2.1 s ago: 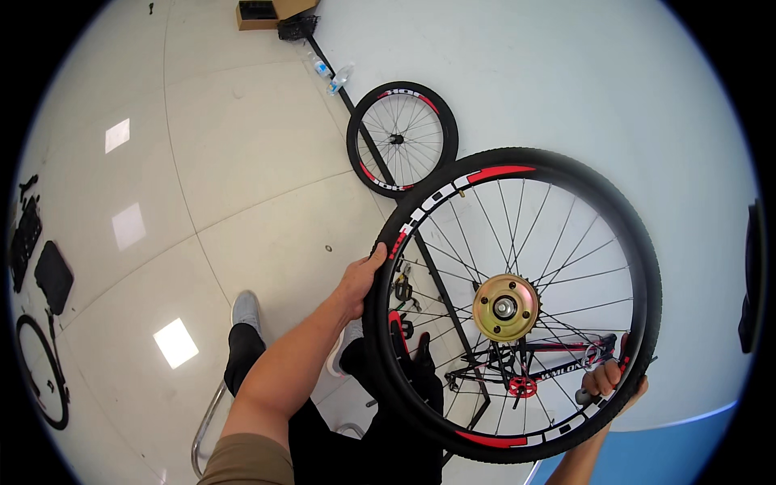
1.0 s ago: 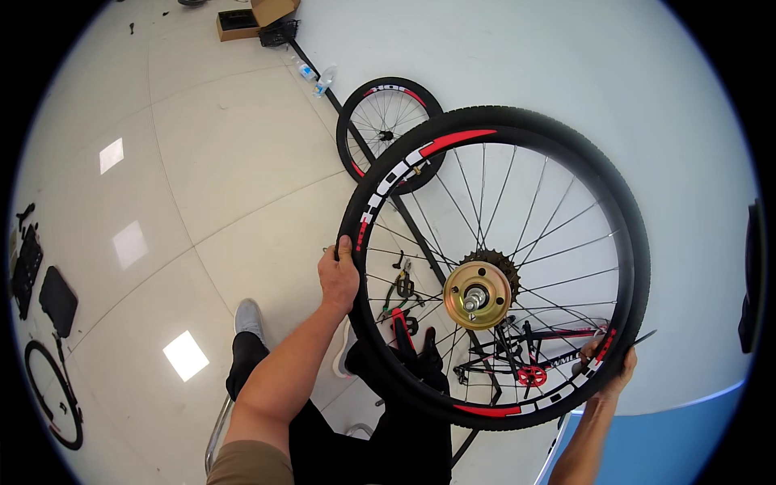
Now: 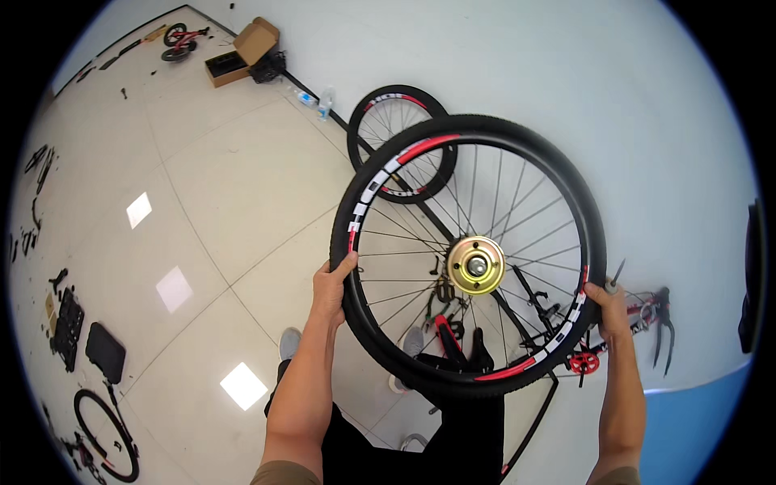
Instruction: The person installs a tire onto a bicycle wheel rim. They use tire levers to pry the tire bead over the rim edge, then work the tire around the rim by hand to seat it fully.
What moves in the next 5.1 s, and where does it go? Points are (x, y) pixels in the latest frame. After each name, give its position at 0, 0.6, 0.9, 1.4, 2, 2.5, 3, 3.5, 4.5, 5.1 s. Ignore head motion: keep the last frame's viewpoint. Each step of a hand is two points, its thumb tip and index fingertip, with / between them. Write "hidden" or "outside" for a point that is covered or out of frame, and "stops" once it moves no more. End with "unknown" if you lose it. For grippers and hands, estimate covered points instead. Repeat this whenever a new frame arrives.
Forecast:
bicycle wheel with black tire and sprockets: (468, 256) (391, 256) (387, 264) (382, 310) (374, 326) (376, 331) stops
screwdriver with gray-green handle: (612, 285) (500, 298) (467, 302) (397, 333) (367, 319) (358, 323) stops
left hand: (352, 252)/(353, 261) (378, 284)/(361, 266) (389, 301)/(376, 287) (365, 349)/(347, 332) (361, 312)/(346, 306) (364, 322)/(346, 305) (366, 322)/(348, 308) (364, 323)/(348, 309) (368, 325)/(349, 309) (369, 326)/(351, 311)
right hand: (586, 286)/(585, 280) (493, 274)/(492, 274) (449, 294)/(446, 290) (400, 311)/(393, 309) (372, 320)/(361, 317) (367, 332)/(355, 328) stops

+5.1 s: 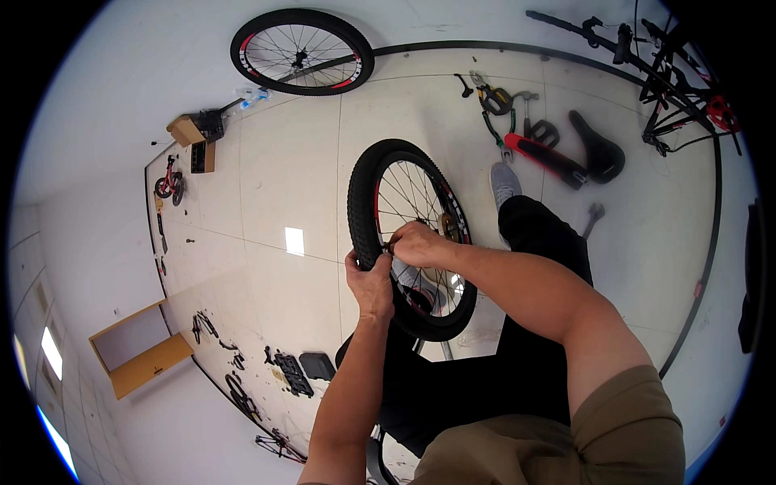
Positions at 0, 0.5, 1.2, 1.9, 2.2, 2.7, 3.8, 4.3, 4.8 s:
left hand: (386, 252)/(368, 247) (389, 252)/(371, 247) (364, 248)/(371, 245) (365, 247)/(373, 243) (366, 246)/(373, 243) (376, 246)/(374, 242) (381, 257)/(371, 252) (375, 254)/(364, 253) (374, 251)/(363, 250)
right hand: (397, 248)/(393, 251) (399, 250)/(397, 248) (376, 243)/(398, 259) (378, 234)/(405, 254) (380, 232)/(410, 252) (381, 232)/(404, 254) (379, 233)/(412, 253) (388, 236)/(417, 254) (397, 243)/(394, 242)

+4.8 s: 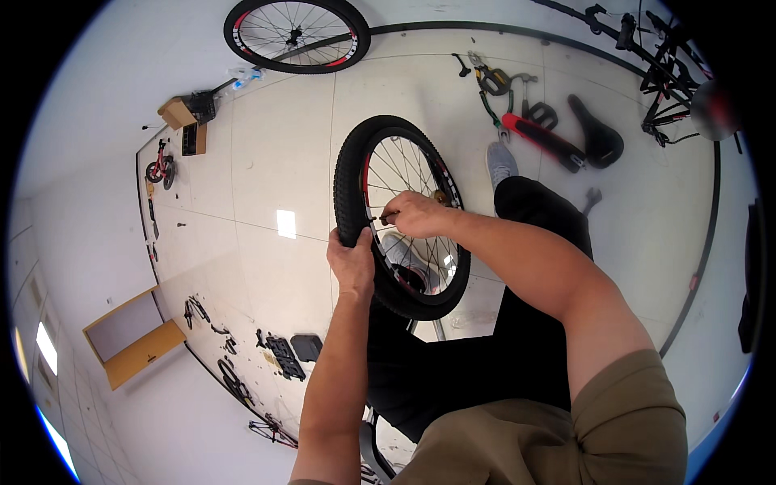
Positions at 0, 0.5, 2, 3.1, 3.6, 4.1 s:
right hand: (390, 220)/(387, 219) (389, 219)/(383, 219) (370, 214)/(397, 233) (372, 211)/(388, 224) (372, 211)/(394, 224) (377, 212)/(401, 225)

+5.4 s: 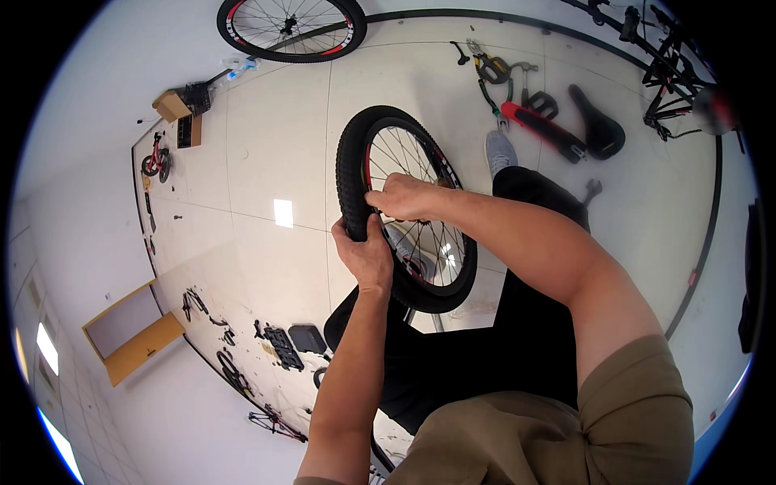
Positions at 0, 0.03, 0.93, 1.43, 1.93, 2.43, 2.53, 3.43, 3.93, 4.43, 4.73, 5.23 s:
screwdriver with gray-green handle: hidden hidden (386, 217) (383, 201) (383, 203) (383, 205) (384, 213) (380, 219) stops
left hand: (373, 215)/(354, 216) (373, 215)/(354, 216) (371, 217)/(353, 218) (382, 222)/(370, 213) (361, 211)/(372, 209) (345, 212)/(366, 215) (347, 213)/(363, 217) (368, 231)/(362, 227) stops
right hand: (370, 198)/(399, 214) (370, 198)/(399, 214) (399, 213)/(392, 223) (394, 203)/(399, 209) (391, 195)/(396, 197) (391, 214)/(393, 213) (389, 217)/(388, 217) (395, 221)/(391, 220) (389, 223)/(391, 223) (394, 226)/(395, 232) stops

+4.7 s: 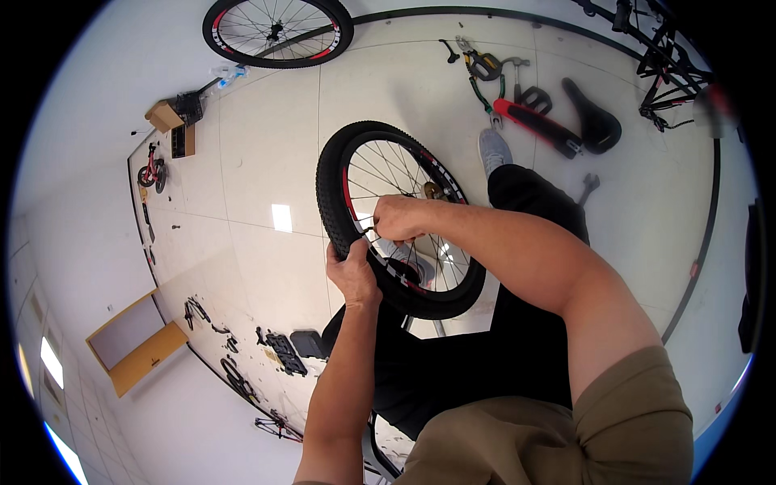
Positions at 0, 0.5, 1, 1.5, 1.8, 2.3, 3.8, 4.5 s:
bicycle wheel with black tire and sprockets: (400, 219) (400, 218) (400, 219) (397, 218) (395, 218) (361, 180) (363, 174) (365, 172)
screwdriver with gray-green handle: (372, 227) (372, 228) (373, 226) (378, 229) (379, 229) (367, 211) (365, 204) (400, 208)
left hand: (362, 239)/(354, 234) (360, 238)/(353, 233) (360, 235)/(352, 230) (365, 239)/(355, 231) (365, 238)/(357, 232) (354, 223)/(339, 217) (341, 212)/(331, 202) (351, 201)/(346, 188)
right hand: (389, 229)/(393, 240) (386, 230)/(389, 240) (381, 230)/(384, 235) (396, 239)/(393, 234) (398, 237)/(394, 233) (377, 219)/(376, 215) (374, 209)/(368, 208) (377, 193)/(373, 198)

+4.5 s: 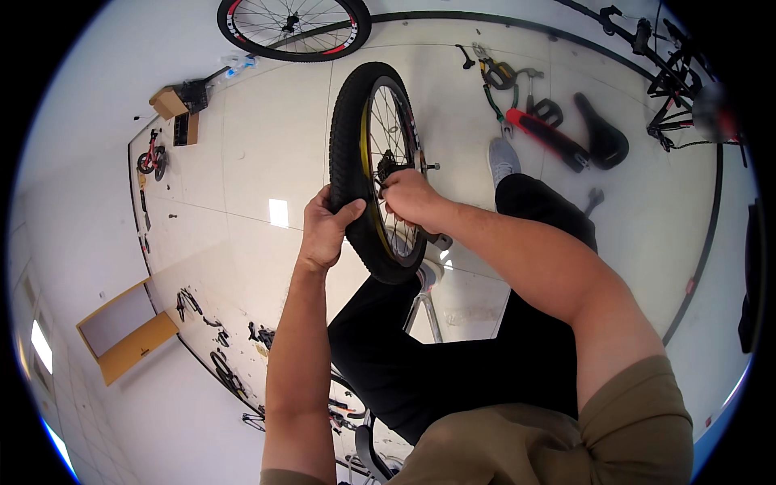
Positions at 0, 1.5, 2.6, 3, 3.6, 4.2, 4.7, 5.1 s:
bicycle wheel with black tire and sprockets: (378, 172) (381, 160) (385, 155) (384, 152) (399, 155) (398, 154) (395, 164) (398, 164)
screwdriver with gray-green handle: (410, 211) (395, 194) (400, 180) (402, 173) (405, 167) (409, 142) (413, 188) (409, 180)
left hand: (362, 201)/(356, 186) (362, 189)/(345, 188) (376, 220)/(360, 203) (370, 218)/(356, 194) (384, 205)/(328, 182) (355, 171)/(346, 161) (354, 171)/(355, 169) (358, 174)/(360, 171)
right hand: (387, 194)/(382, 199) (366, 140)/(366, 155) (377, 121)/(374, 140) (377, 111)/(374, 134) (379, 115)/(379, 126) (396, 119)/(394, 109) (420, 199)/(417, 179) (411, 190)/(414, 177)

